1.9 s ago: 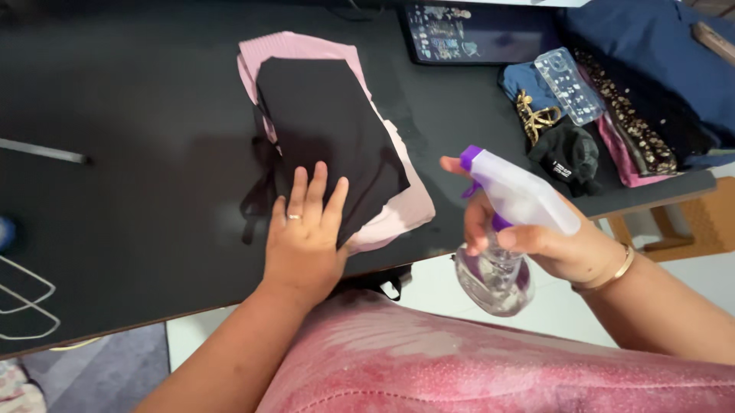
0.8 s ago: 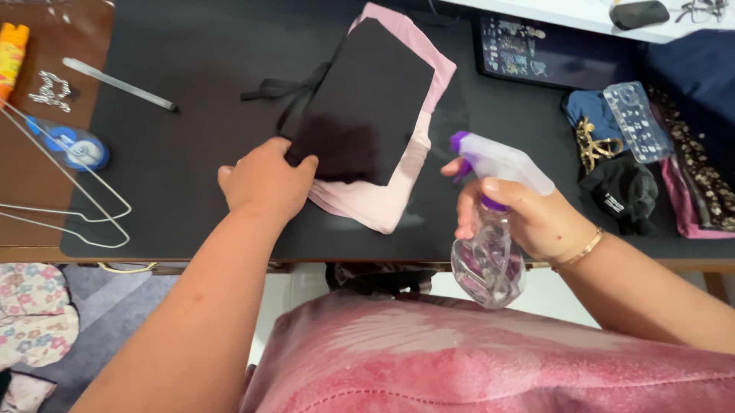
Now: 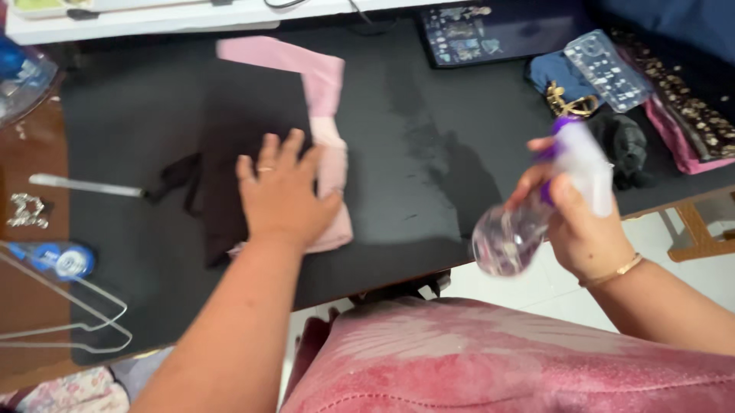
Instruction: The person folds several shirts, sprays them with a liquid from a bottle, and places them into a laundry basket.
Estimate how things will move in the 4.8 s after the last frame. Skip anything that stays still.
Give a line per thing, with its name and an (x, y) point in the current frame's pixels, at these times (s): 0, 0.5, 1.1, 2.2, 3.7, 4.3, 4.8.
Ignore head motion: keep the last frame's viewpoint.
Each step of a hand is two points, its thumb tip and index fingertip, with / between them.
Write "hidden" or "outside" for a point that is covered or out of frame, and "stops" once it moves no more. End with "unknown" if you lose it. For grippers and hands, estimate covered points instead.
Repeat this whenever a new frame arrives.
stack of folded black and pink clothes: (276, 132) (155, 153) stops
clear spray bottle with purple nozzle: (537, 204) (453, 158) (400, 129) (340, 98) stops
crumpled black garment with lettering: (622, 147) (622, 147) (599, 145) (379, 228) (321, 206) stops
clear patterned phone case: (608, 71) (608, 71) (608, 71) (608, 71) (631, 89) (608, 162) (423, 212)
left hand: (334, 196)/(318, 147) (327, 190)/(286, 128) (401, 181)/(383, 126) (365, 251)/(379, 215) (568, 214)/(552, 188) (579, 153)/(566, 140) (408, 212)/(394, 182)
right hand: (561, 182)/(536, 146) (441, 176)/(470, 105) (587, 175)/(606, 134) (494, 217)/(484, 198) (631, 113)/(621, 106) (678, 164)/(697, 90) (570, 225)/(558, 221)

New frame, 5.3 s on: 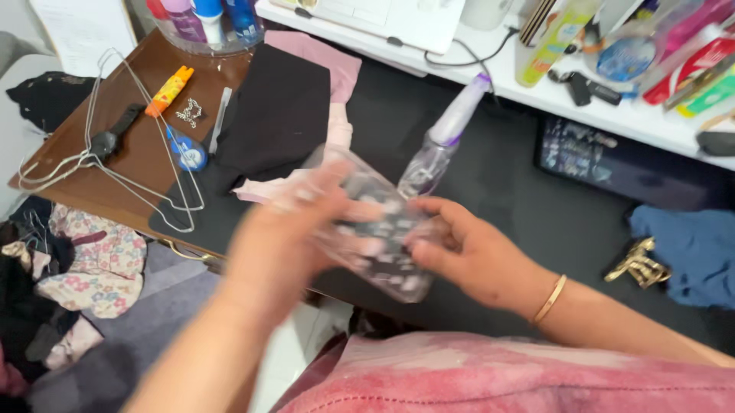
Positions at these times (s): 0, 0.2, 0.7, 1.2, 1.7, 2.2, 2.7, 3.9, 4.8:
clear patterned phone case: (365, 226) (251, 178) (147, 89) (201, 77) stops
gold hair claw clip: (639, 265) (639, 265) (639, 265) (639, 265) (639, 265) (639, 265) hidden (610, 303) (197, 168)
small blue garment: (693, 252) (693, 252) (693, 252) (693, 252) (693, 252) (687, 253) (671, 332) (645, 320) (555, 248)
left hand: (335, 195)/(350, 172) (200, 149)/(224, 133) (88, 99)/(107, 90) (189, 86)/(186, 84) (234, 58)/(201, 31) (588, 271)/(599, 223) (621, 338)/(639, 298) (632, 315)/(599, 260) (145, 159)/(190, 137)
right hand: (416, 253)/(408, 209) (409, 247)/(394, 227) (420, 267)/(412, 255) (446, 276)/(440, 266) (574, 286)/(591, 264) (663, 302)/(665, 285) (646, 379)/(667, 335) (638, 364)/(642, 308) (534, 289)/(536, 234)

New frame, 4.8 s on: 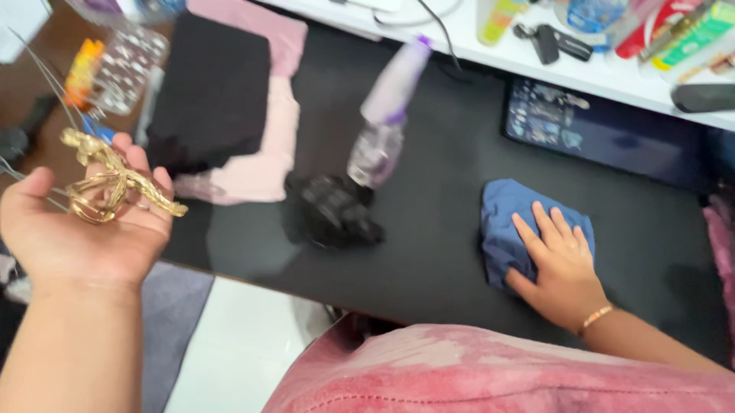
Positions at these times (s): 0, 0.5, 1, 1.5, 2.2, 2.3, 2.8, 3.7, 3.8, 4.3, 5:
gold hair claw clip: (115, 180) (103, 62) (131, 86) stops
small blue garment: (531, 232) (450, 246) (474, 273) (518, 260) (541, 290) (550, 296) (621, 304) (408, 265) (360, 247) (258, 191) (241, 208)
left hand: (46, 175)/(105, 143) (129, 77)/(95, 47) (125, 32)/outside (338, 147)/(318, 94) (532, 287)/(503, 251) (542, 292)/(513, 257) (647, 294)/(595, 255) (399, 254)/(418, 242) (351, 234)/(368, 223) (194, 162)/(259, 167) (232, 183)/(283, 195)
right hand: (509, 275)/(510, 219) (432, 307)/(436, 227) (467, 323)/(460, 282) (500, 315)/(499, 251) (570, 291)/(561, 281) (576, 291)/(563, 284) (674, 282)/(618, 250) (432, 261)/(407, 249) (395, 230)/(379, 213) (325, 193)/(307, 193) (244, 255)/(231, 199)

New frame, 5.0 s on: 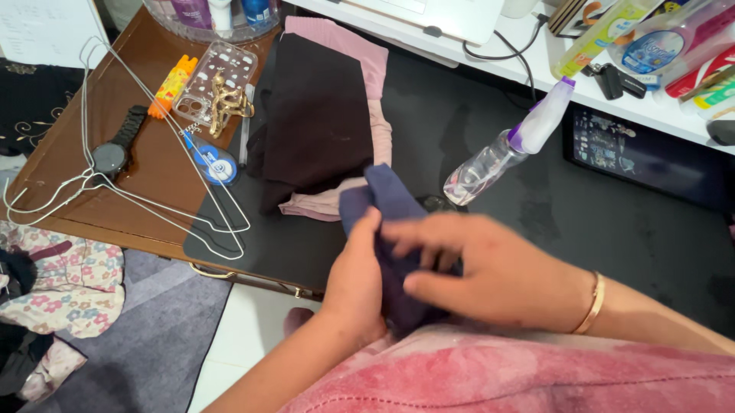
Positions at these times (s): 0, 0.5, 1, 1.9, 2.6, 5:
small blue garment: (393, 235) (337, 178) (298, 126) hidden hidden hidden
left hand: (372, 210)/(409, 220) (328, 151)/(328, 144) (297, 123)/(261, 83) (641, 164)/(575, 131) outside outside
right hand: (418, 282)/(390, 227) (462, 341)/(419, 304) (495, 326)/(464, 301) outside outside unknown

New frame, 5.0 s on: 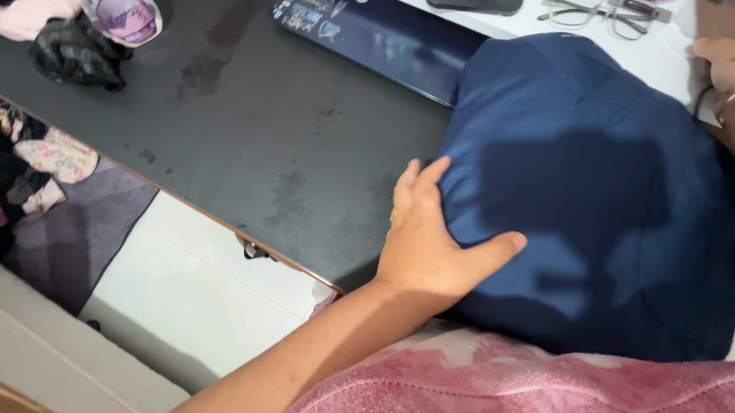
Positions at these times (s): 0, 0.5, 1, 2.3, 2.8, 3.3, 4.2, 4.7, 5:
phone in brown case: hidden (728, 30) outside hidden hidden hidden hidden hidden hidden
folded navy V-neck shirt: (580, 189) (579, 203) (579, 197) (494, 261) (500, 290) (506, 320) (164, 220) (167, 142) (238, 126)
left hand: (510, 244)/(431, 164) (458, 240)/(434, 233) (427, 232)/(410, 251) (354, 290)/(385, 250) (361, 363)/(381, 334) outside/(366, 404) outside outside (75, 148)/(118, 146)

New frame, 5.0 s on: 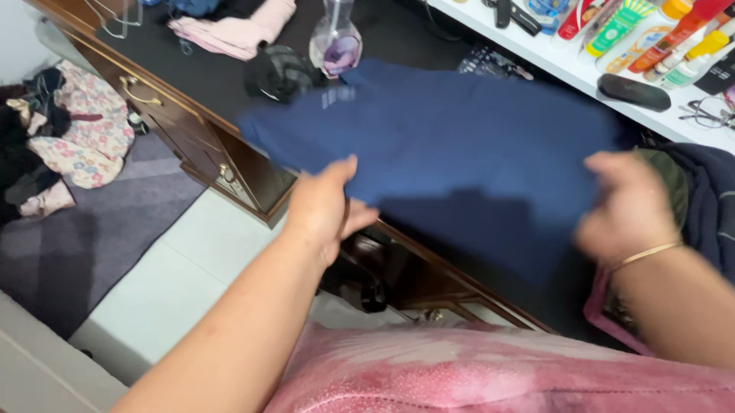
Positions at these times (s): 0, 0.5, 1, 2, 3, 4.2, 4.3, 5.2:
folded navy V-neck shirt: (442, 161) (431, 182) (425, 175) (419, 145) (438, 152) (430, 160) (437, 151) (436, 143)
left hand: (346, 163)/(353, 165) (340, 202)/(341, 200) (327, 172)/(329, 171) (364, 233)/(389, 176) (415, 149)/(427, 127) unknown
right hand: (580, 163)/(553, 144) (515, 267)/(547, 218) (446, 234)/(465, 178) (392, 212)/(422, 172) (457, 189)/(491, 154) (546, 156)/(556, 138) (517, 160)/(535, 131) (452, 213)/(494, 174)

